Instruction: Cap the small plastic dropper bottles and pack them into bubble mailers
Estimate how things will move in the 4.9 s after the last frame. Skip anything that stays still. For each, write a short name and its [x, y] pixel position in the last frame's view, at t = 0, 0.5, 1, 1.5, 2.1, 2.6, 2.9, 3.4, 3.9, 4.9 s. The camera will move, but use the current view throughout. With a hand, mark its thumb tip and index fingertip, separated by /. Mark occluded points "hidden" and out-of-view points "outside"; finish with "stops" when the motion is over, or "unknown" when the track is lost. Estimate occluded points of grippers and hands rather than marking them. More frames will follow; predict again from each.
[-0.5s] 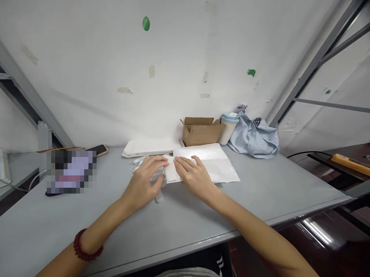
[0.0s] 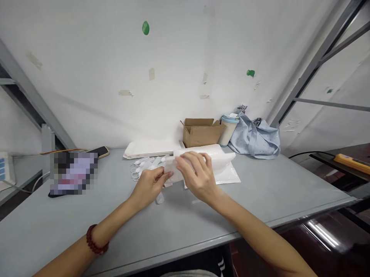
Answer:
white bubble mailer: [201, 160] [204, 158] [203, 151] stops
white bubble mailer: [151, 147] [151, 147] [151, 147] [152, 147] [153, 149] [171, 167] [184, 174] [191, 181] [184, 175] [194, 177]
small plastic dropper bottle: [160, 198] [160, 198] [160, 198] [160, 198] [160, 198] [160, 198] [160, 198] [160, 198] [160, 198] [147, 158]
left hand: [171, 172]/[166, 184] [194, 161]/[185, 167] [171, 151]/[171, 151] [156, 152]/[160, 150] [147, 156]/[157, 148] [162, 170]/[165, 160] [154, 167]/[151, 160] [165, 176]/[158, 186] [162, 175]/[154, 183] [144, 155]/[137, 147]
right hand: [183, 165]/[175, 161] [204, 156]/[205, 154] [204, 156]/[202, 155] [201, 157]/[200, 154] [174, 175]/[178, 145] [180, 183]/[178, 155] [177, 191]/[174, 160] [173, 195]/[165, 163] [175, 183]/[162, 169] [184, 177]/[179, 160]

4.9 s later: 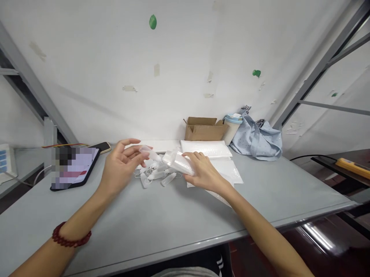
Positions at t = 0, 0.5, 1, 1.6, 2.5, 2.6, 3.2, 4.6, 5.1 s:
white bubble mailer: [199, 175] [195, 178] [206, 169] [199, 169] [204, 171] [206, 171] [203, 172] [192, 164] [213, 191]
small plastic dropper bottle: [151, 155] [163, 161] hidden hidden hidden hidden hidden hidden hidden
small plastic dropper bottle: [169, 179] [169, 179] [168, 178] [164, 163] hidden hidden hidden hidden hidden
small plastic dropper bottle: hidden hidden hidden hidden hidden [157, 175] [148, 157] hidden hidden
left hand: [149, 151]/[141, 143] [159, 156]/[161, 163] [169, 181]/[168, 180] [161, 165]/[163, 162] [157, 167]/[160, 162] [157, 176]/[161, 171] [152, 161]/[150, 150] [144, 161]/[164, 161] [146, 164]/[159, 163]
right hand: [187, 175]/[182, 158] [182, 178]/[177, 159] [193, 164]/[191, 149] [189, 174]/[181, 158] [189, 168]/[184, 151] [193, 163]/[189, 147] [188, 171]/[182, 154] [191, 175]/[181, 155] [223, 190]/[210, 174]

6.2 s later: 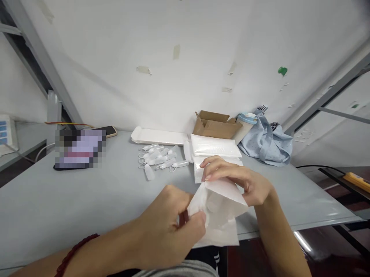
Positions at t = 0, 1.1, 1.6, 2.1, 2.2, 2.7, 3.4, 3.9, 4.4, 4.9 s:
white bubble mailer: [216, 202] [193, 168] [196, 178] [203, 169] [203, 169] [212, 171] [218, 160] [217, 161] [223, 163] [235, 166]
white bubble mailer: [159, 137] [159, 137] [159, 137] [159, 137] [159, 137] [159, 137] [159, 137] [159, 137] [160, 134] [152, 125]
left hand: [203, 216]/[183, 229] [181, 170]/[178, 180] [183, 178]/[179, 177] [175, 155]/[174, 173] [176, 162]/[176, 172] [182, 174]/[197, 168] [202, 159]/[199, 164] [182, 146]/[177, 147] [164, 139]/[166, 142] [152, 127]/[159, 126]
right hand: [231, 208]/[206, 183] [191, 179]/[185, 156] [186, 178]/[176, 167] [194, 172]/[182, 165] [198, 171]/[184, 164] [196, 173]/[188, 172] [209, 154]/[215, 153] [213, 155]/[217, 153] [205, 157]/[208, 155] [202, 152]/[207, 139]

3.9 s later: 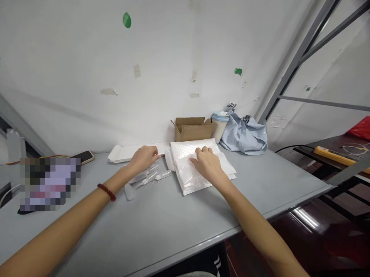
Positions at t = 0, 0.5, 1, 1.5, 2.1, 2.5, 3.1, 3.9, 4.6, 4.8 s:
white bubble mailer: [197, 164] [202, 165] [204, 168] stops
white bubble mailer: [136, 152] [139, 149] [125, 144] [161, 166] [175, 175] [179, 174] [192, 172] [182, 182] [189, 180] [186, 182]
small plastic dropper bottle: hidden hidden hidden hidden hidden hidden hidden hidden [125, 151] [141, 158]
left hand: [162, 156]/[158, 158] [145, 153]/[148, 155] [126, 145]/[135, 142] [161, 184]/[172, 179] [150, 175]/[153, 172] [151, 173]/[146, 182] [143, 180]/[138, 188] [145, 167]/[149, 169] [120, 150]/[110, 145] [133, 156]/[127, 156]
right hand: [193, 159]/[197, 156] [184, 163]/[189, 160] [177, 160]/[181, 146] [167, 190]/[167, 157] [170, 192]/[162, 166] [174, 181]/[163, 170] [180, 174]/[176, 161] [171, 188]/[165, 170] [174, 177]/[174, 163] [172, 180]/[170, 165]

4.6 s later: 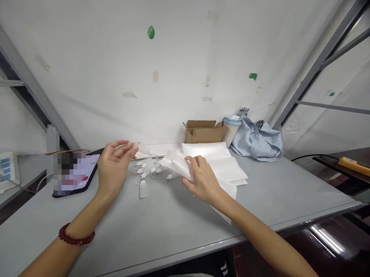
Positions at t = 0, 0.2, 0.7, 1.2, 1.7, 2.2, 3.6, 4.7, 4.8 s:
white bubble mailer: [201, 181] [199, 182] [198, 184] [199, 183] [197, 183] [197, 185] [194, 192] [224, 193] [217, 191]
small plastic dropper bottle: [143, 148] [156, 157] hidden hidden hidden hidden hidden hidden hidden
small plastic dropper bottle: hidden hidden [147, 164] [142, 152] [156, 163] [164, 165] hidden hidden hidden
left hand: [139, 147]/[130, 142] [150, 153]/[143, 153] [148, 153]/[156, 160] [146, 154]/[139, 145] [155, 157]/[148, 158] [164, 166]/[170, 176] [150, 166]/[152, 168] [154, 162]/[150, 157] [154, 163]/[151, 159]
right hand: [185, 177]/[185, 164] [183, 180]/[181, 165] [182, 180]/[180, 166] [183, 178]/[182, 164] [181, 183]/[178, 169] [181, 182]/[178, 167] [179, 196]/[173, 173] [218, 182]/[221, 168] unknown

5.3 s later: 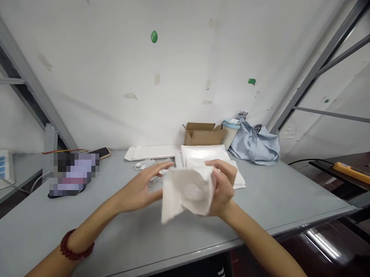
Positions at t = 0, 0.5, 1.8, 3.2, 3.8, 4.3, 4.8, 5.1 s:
white bubble mailer: [191, 189] [162, 171] [181, 223] [154, 121] [210, 149] stops
left hand: [169, 190]/[173, 166] [145, 155]/[146, 178] [174, 181]/[172, 185] [183, 147]/[182, 150] [187, 144]/[182, 149] [157, 156]/[157, 155] [143, 146]/[149, 146] [131, 144]/[137, 142]
right hand: [182, 188]/[193, 167] [179, 181]/[183, 157] [173, 179]/[175, 183] [183, 165]/[174, 172] [190, 155]/[178, 170] [188, 157]/[179, 172] [188, 158]/[180, 172] [196, 154]/[191, 157]

